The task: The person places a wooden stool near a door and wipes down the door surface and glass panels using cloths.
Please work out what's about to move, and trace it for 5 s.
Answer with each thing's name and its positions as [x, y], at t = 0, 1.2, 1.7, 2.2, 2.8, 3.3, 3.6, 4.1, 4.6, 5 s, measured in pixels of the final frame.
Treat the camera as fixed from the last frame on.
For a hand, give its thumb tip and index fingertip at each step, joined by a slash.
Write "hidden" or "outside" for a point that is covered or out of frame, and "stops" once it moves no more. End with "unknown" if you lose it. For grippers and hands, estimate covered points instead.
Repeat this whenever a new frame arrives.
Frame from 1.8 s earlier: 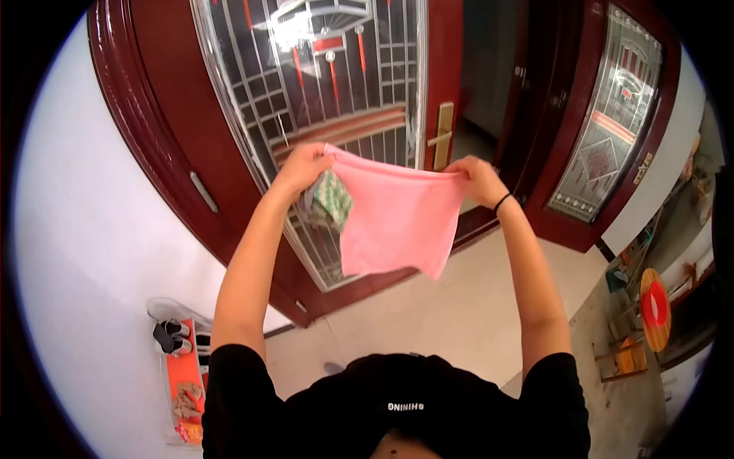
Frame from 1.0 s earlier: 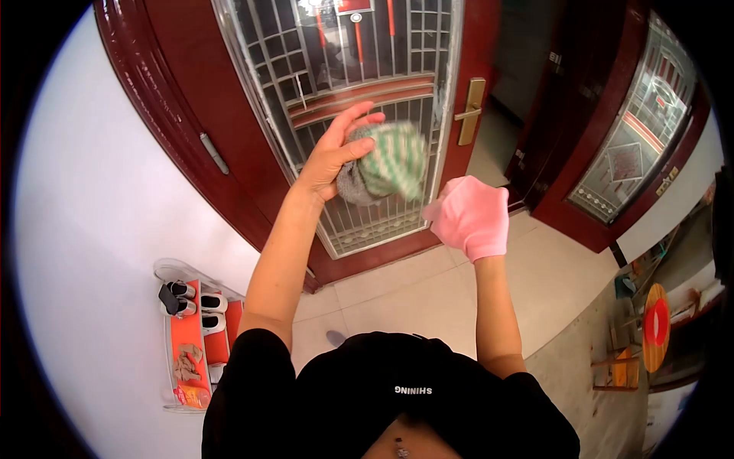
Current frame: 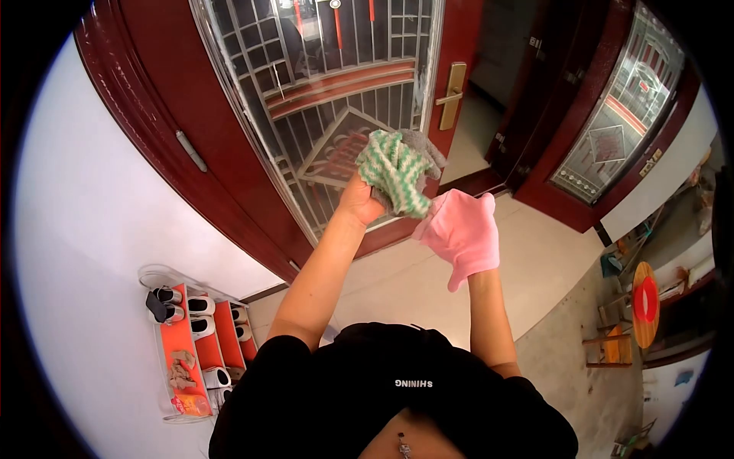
pink cloth: [462, 233] [553, 310] [587, 298] [497, 238] [331, 256] [262, 273] [187, 293] [150, 359] [145, 351] [134, 341]
green and white zigzag cloth: [395, 171] [540, 256] [575, 277] [434, 213] [266, 257] [220, 274] [197, 310] [142, 338] [139, 340] [130, 333]
gray cloth: [427, 153] hidden [520, 252] [422, 243] hidden hidden hidden hidden hidden hidden
left hand: [375, 151]/[395, 143] [531, 221]/[544, 229] [515, 228]/[531, 234] [411, 191]/[438, 192] [257, 254]/[260, 240] [216, 275]/[215, 259] [189, 301]/[193, 289] [148, 334]/[152, 334] [144, 332]/[145, 334] [137, 329]/[134, 326]
right hand: [466, 256]/[452, 242] [582, 275]/[568, 269] [597, 265]/[586, 278] [507, 203]/[494, 213] [316, 230]/[309, 239] [249, 241]/[242, 252] [187, 312]/[181, 302] [156, 306]/[161, 305] [163, 310]/[170, 303] [156, 303]/[167, 303]

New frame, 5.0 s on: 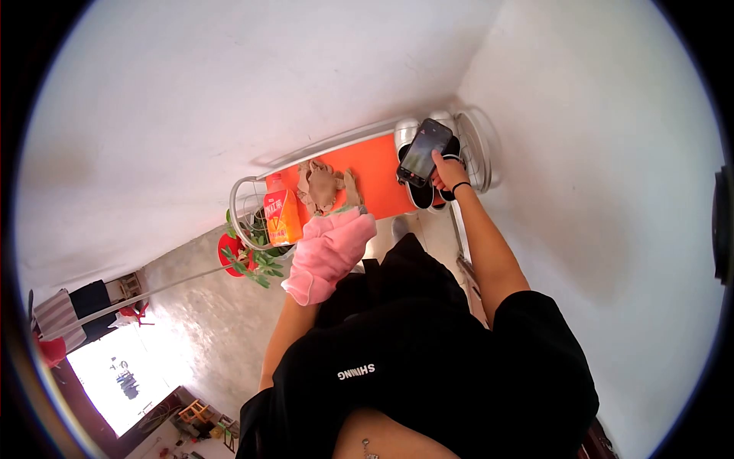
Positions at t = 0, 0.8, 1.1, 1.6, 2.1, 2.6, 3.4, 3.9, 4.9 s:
pink cloth: [328, 252] [321, 251] [320, 250] [321, 248] [320, 243] [385, 338] [464, 452] outside hidden
green and white zigzag cloth: [344, 209] hidden hidden hidden hidden [439, 338] outside hidden hidden
left hand: [359, 243]/[362, 242] [354, 230]/[355, 239] [355, 235]/[361, 232] [352, 228]/[364, 227] [349, 228]/[349, 226] [419, 342]/[437, 339] outside unknown
right hand: [431, 153]/[434, 177] [423, 158]/[433, 179] [418, 161]/[433, 181] [417, 165]/[434, 181] [430, 184]/[434, 198] [436, 339]/[416, 323] [466, 454]/[469, 455] outside unknown

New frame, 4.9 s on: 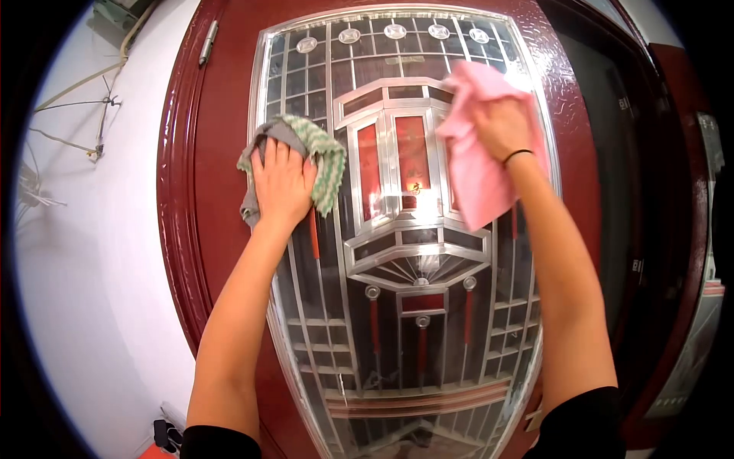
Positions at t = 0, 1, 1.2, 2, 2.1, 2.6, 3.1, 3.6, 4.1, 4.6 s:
pink cloth: [482, 143] [520, 96] [485, 81] [468, 50] [397, 51] [491, 61] [446, 76] [403, 303] [354, 196] [484, 319]
green and white zigzag cloth: [318, 158] [386, 158] [359, 140] [355, 141] [355, 142] [362, 62] [367, 54] [369, 343] [314, 245] [291, 299]
gray cloth: [266, 155] [330, 129] [299, 131] [294, 126] [293, 128] [322, 44] [357, 39] [334, 301] [280, 197] [438, 341]
left hand: [307, 163]/[294, 146] [369, 156]/[361, 124] [344, 142]/[332, 115] [342, 145]/[333, 117] [343, 147]/[331, 122] [352, 62]/[339, 55] [398, 58]/[388, 44] [359, 345]/[352, 328] [299, 236]/[288, 213] [296, 309]/[296, 292]
right hand: [476, 106]/[483, 98] [481, 76]/[502, 66] [447, 47]/[458, 54] [430, 33]/[438, 31] [358, 50]/[365, 44] [468, 39]/[470, 31] [419, 53]/[424, 49] [390, 313]/[365, 283] [326, 194]/[341, 178] [466, 316]/[465, 308]

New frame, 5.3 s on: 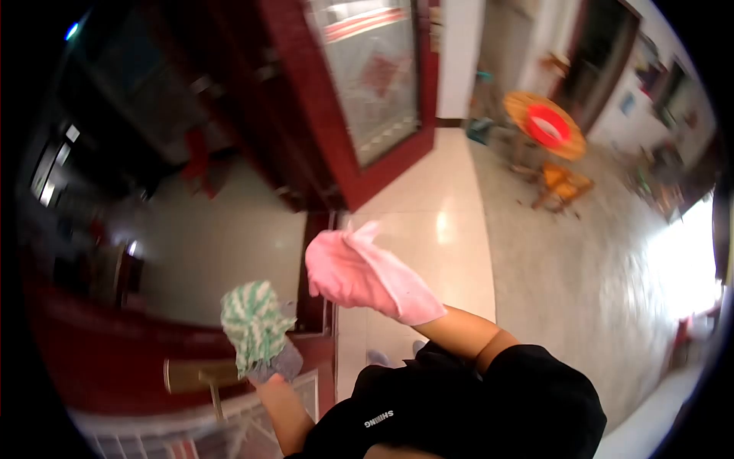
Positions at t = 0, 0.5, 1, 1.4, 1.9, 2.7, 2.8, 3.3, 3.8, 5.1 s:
pink cloth: [367, 273] [436, 278] [529, 208] [599, 198] [605, 188] [576, 194] [578, 176] [542, 128] [498, 139] [501, 150]
green and white zigzag cloth: [256, 324] [296, 236] [391, 184] [503, 137] [535, 135] [572, 163] [568, 166] [570, 170] [575, 168] [567, 101]
gray cloth: [279, 364] [296, 279] [393, 219] [505, 161] [535, 149] [584, 172] [582, 175] [580, 169] [579, 163] [572, 102]
small wooden chair: [562, 186] [562, 186] [562, 186] [562, 186] [562, 186] [560, 178] [561, 166] [531, 138] [479, 160] [479, 157]
left hand: [236, 322]/[241, 303] [286, 219]/[299, 207] [392, 167]/[395, 161] [500, 130]/[501, 128] [532, 129]/[532, 130] [570, 159]/[563, 157] [566, 163]/[559, 161] [572, 172]/[563, 172] [580, 170]/[572, 173] [563, 102]/[555, 106]
right hand: [344, 248]/[323, 274] [448, 233]/[411, 236] [534, 180]/[511, 180] [601, 183]/[599, 184] [609, 181]/[605, 184] [571, 192]/[573, 192] [574, 176]/[574, 177] [541, 129]/[539, 127] [502, 142]/[497, 143] [487, 134]/[490, 135]

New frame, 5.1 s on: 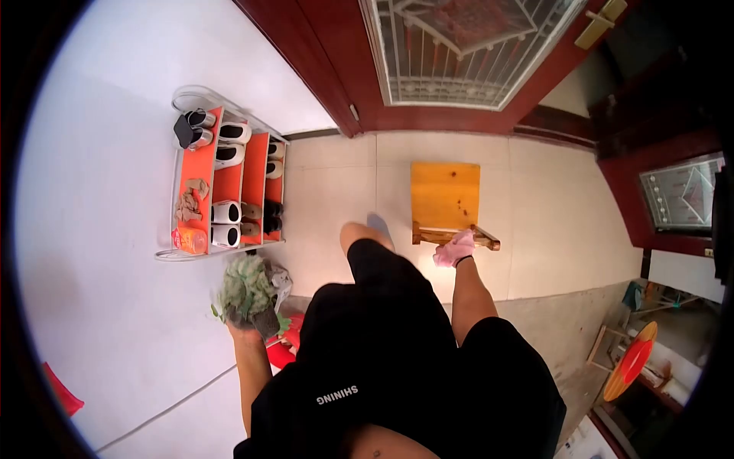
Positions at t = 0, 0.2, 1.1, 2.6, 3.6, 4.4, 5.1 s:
green and white zigzag cloth: [244, 287] [246, 278] [289, 211] hidden hidden hidden hidden
gray cloth: [259, 321] [256, 312] [282, 252] hidden hidden hidden hidden
small wooden chair: [447, 204] [442, 203] [459, 190] hidden hidden hidden hidden
left hand: [267, 293]/[280, 271] [230, 276]/[242, 261] [271, 203]/[291, 189] unknown
right hand: [497, 231]/[498, 239] [450, 239]/[453, 246] [447, 239]/[454, 235] unknown

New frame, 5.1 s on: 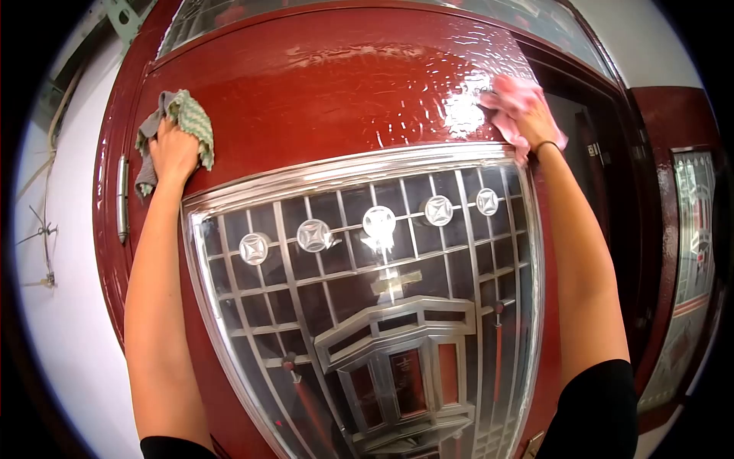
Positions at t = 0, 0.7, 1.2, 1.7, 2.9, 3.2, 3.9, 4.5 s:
pink cloth: [518, 112] [424, 71] [479, 65] [274, 78] [471, 61] [436, 64] [517, 65] [309, 32]
green and white zigzag cloth: [190, 124] [187, 131] [208, 139] [204, 140] [239, 125] [245, 126] [264, 130] [293, 119]
gray cloth: [153, 140] [152, 152] [162, 153] [161, 150] [190, 135] [203, 127] [215, 121] [231, 117]
left hand: [191, 125]/[184, 119] [191, 142]/[184, 133] [206, 146]/[197, 140] [206, 145]/[197, 126] [240, 138]/[233, 120] [251, 134]/[240, 111] [258, 139]/[255, 115] [280, 130]/[277, 104]
right hand: [504, 104]/[503, 90] [436, 62]/[436, 52] [449, 57]/[445, 54] [278, 71]/[272, 47] [449, 49]/[444, 41] [438, 53]/[439, 47] [492, 56]/[491, 53] [305, 26]/[309, 24]

